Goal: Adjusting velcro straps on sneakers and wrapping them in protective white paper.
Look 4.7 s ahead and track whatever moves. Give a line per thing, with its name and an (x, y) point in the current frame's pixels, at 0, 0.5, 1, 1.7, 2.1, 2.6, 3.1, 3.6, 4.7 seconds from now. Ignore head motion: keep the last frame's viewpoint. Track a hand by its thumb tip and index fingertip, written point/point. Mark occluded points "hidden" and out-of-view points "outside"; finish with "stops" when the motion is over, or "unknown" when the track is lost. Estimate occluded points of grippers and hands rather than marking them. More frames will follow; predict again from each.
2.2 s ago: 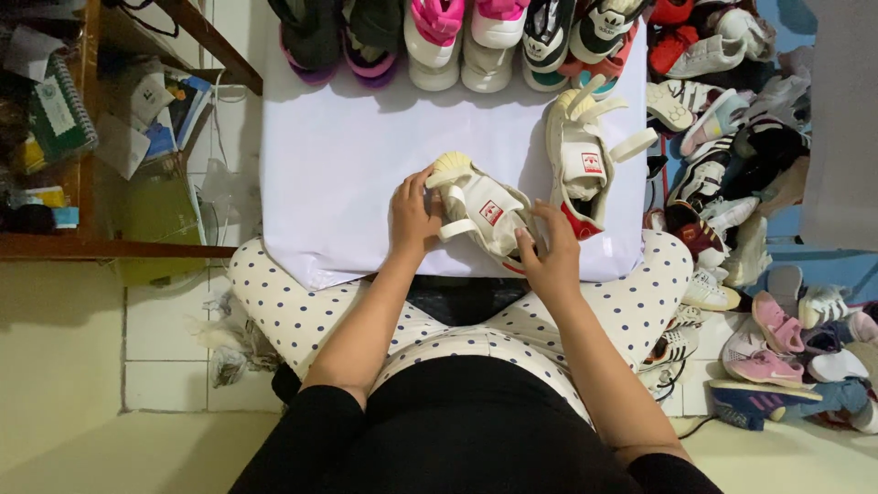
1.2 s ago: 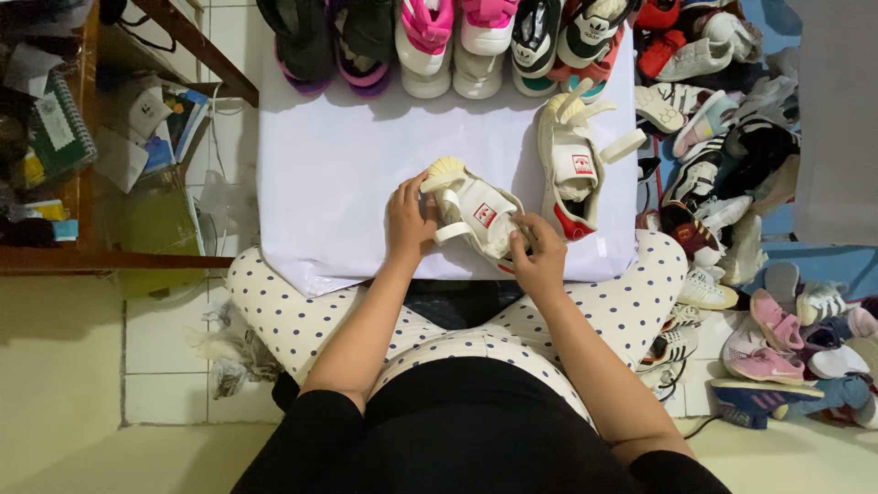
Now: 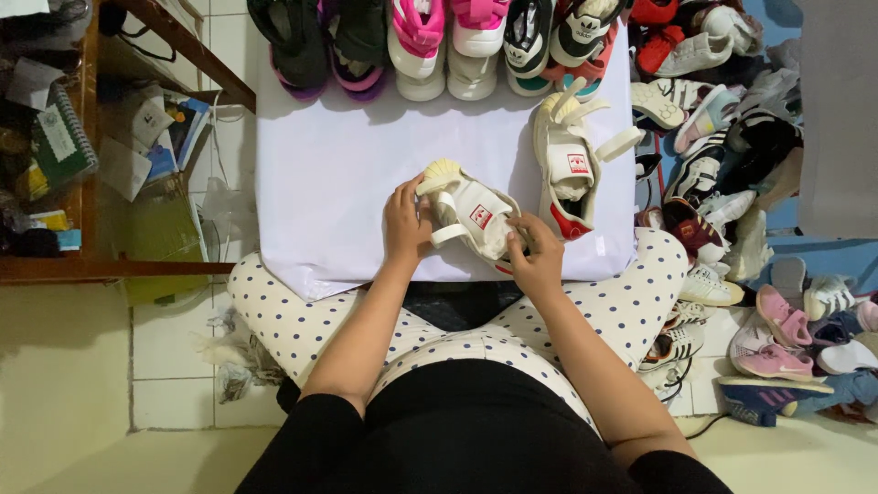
cream velcro sneaker with red heel: (477, 215) (476, 217) (476, 216) (474, 217) (474, 217) (473, 215) (471, 211) (462, 212) (459, 213)
left hand: (427, 202)/(425, 173) (425, 200)/(420, 175) (432, 197)/(423, 211) (452, 211)/(442, 215) (451, 211)/(441, 215) (457, 244)/(436, 261) (476, 249)/(450, 258) (440, 226)/(427, 225) (470, 245)/(472, 220)
right hand: (512, 231)/(510, 222) (510, 232)/(509, 223) (510, 233)/(508, 224) (508, 233)/(506, 224) (509, 233)/(505, 224) (510, 232)/(507, 224) (500, 236)/(502, 220) (491, 247)/(503, 230) (476, 246)/(485, 212)

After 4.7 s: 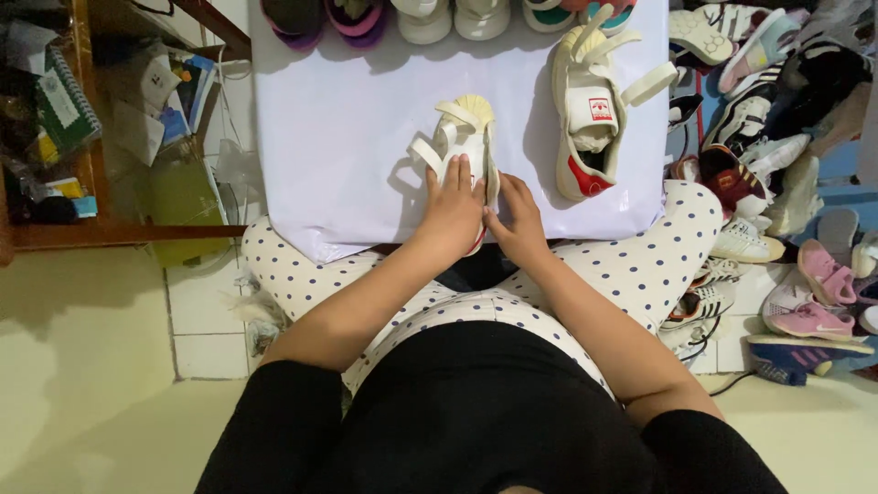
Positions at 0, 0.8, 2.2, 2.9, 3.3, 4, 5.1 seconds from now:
left hand: (479, 208)/(481, 181) (484, 157)/(483, 116) (467, 174)/(469, 158) (501, 155)/(506, 128) (478, 139)/(488, 124) (453, 123)/(469, 102) (487, 140)/(490, 117)
right hand: (484, 209)/(493, 172) (483, 212)/(489, 174) (479, 136)/(479, 129) (500, 142)/(498, 131) (500, 141)/(498, 131) (492, 139)/(493, 136) (505, 140)/(500, 144)

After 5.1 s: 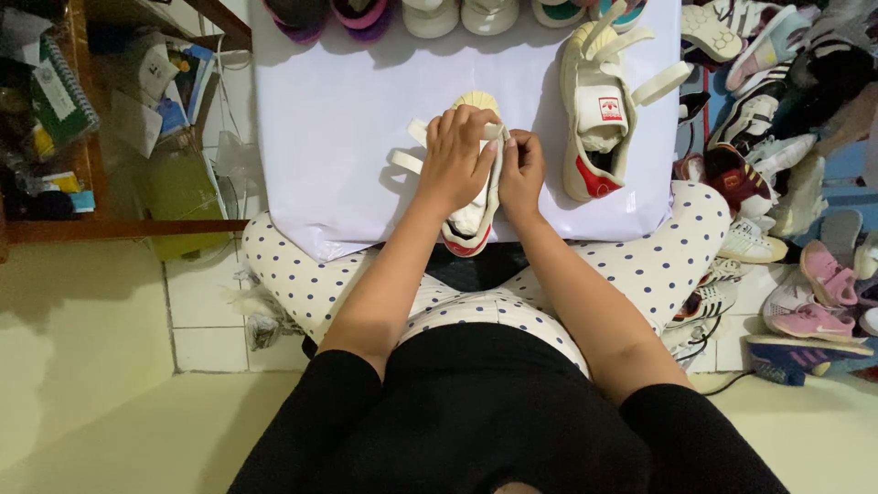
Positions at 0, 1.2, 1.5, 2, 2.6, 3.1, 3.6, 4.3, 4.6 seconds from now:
right hand: (511, 143)/(506, 147) (511, 142)/(505, 146) (512, 142)/(506, 144) (511, 142)/(503, 145) (510, 141)/(503, 142) (521, 143)/(503, 137) (534, 146)/(502, 138) (531, 146)/(502, 137) (518, 147)/(501, 137)

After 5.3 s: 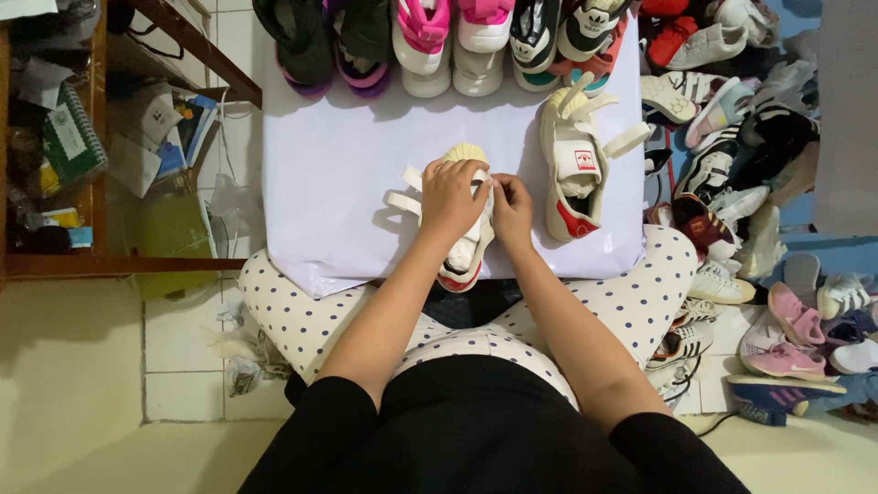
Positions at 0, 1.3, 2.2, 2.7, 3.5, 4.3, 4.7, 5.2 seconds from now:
left hand: (489, 182)/(487, 169) (496, 191)/(493, 178) (488, 199)/(494, 164) (462, 190)/(468, 175) (500, 205)/(497, 174) (491, 200)/(483, 182) (491, 200)/(482, 179) (489, 199)/(470, 150)
right hand: (494, 184)/(491, 179) (497, 180)/(493, 188) (521, 177)/(507, 186) (517, 176)/(507, 183) (510, 179)/(501, 193) (515, 176)/(501, 187) (501, 184)/(497, 178) (497, 186)/(489, 176)

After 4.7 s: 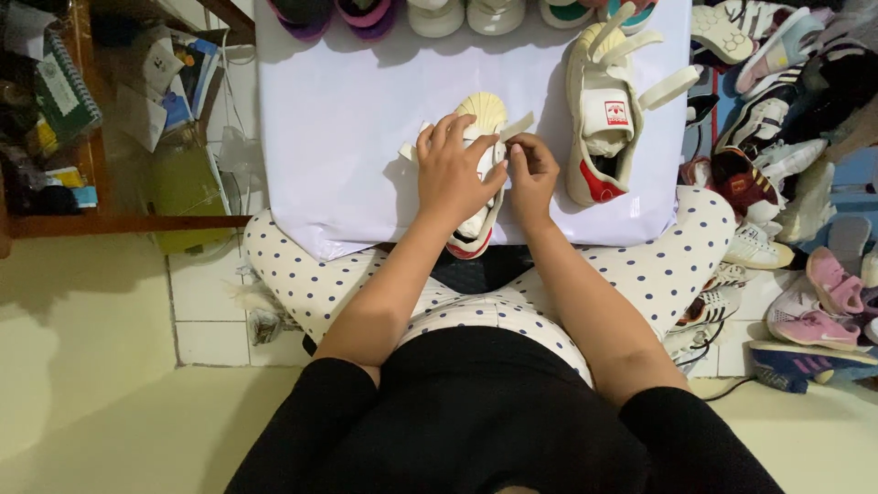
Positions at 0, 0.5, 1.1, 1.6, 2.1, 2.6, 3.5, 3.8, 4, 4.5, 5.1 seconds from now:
left hand: (502, 164)/(492, 141) (499, 163)/(479, 108) (498, 158)/(477, 126) (494, 154)/(474, 136) (493, 152)/(460, 124) (502, 153)/(478, 121) (417, 162)/(428, 138) (429, 157)/(439, 135) (437, 157)/(446, 135) (425, 138)/(421, 125) (409, 109)/(407, 106)
right hand: (514, 146)/(510, 139) (509, 149)/(501, 137) (500, 154)/(491, 135) (508, 151)/(488, 129) (509, 152)/(511, 115) (517, 155)/(499, 132) (516, 153)/(504, 126) (507, 156)/(501, 127) (502, 161)/(500, 128) (497, 164)/(499, 134) (508, 157)/(504, 130)

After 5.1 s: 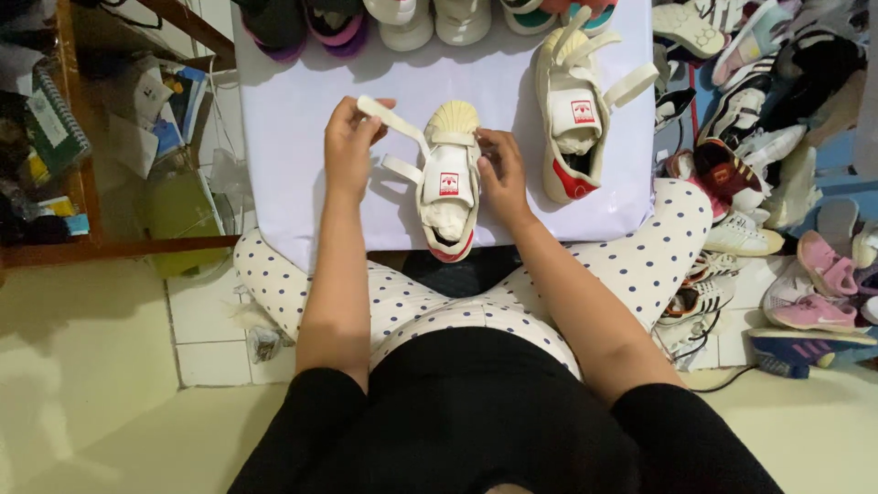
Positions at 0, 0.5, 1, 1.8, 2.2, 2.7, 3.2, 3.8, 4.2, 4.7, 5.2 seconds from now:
cream velcro sneaker with red heel: (449, 181) (451, 176) (454, 171) (455, 171) (451, 170) (464, 167) (464, 170) stops
left hand: (377, 117)/(376, 114) (466, 138)/(468, 130) (466, 145)/(460, 131) (468, 159)/(470, 150) (469, 161)/(470, 153) (469, 163)/(472, 151) (470, 169)/(473, 159) (468, 163)/(473, 147) (475, 163)/(479, 148) (478, 166)/(486, 131) (482, 166)/(488, 124)
right hand: (479, 156)/(475, 129) (473, 174)/(482, 152) (487, 168)/(486, 167) (485, 169)/(488, 166) (481, 172)/(486, 166) (488, 158)/(485, 154) (500, 165)/(499, 170) (506, 150)/(495, 155) (511, 153)/(493, 153) (495, 151)/(489, 158) (505, 151)/(500, 165)

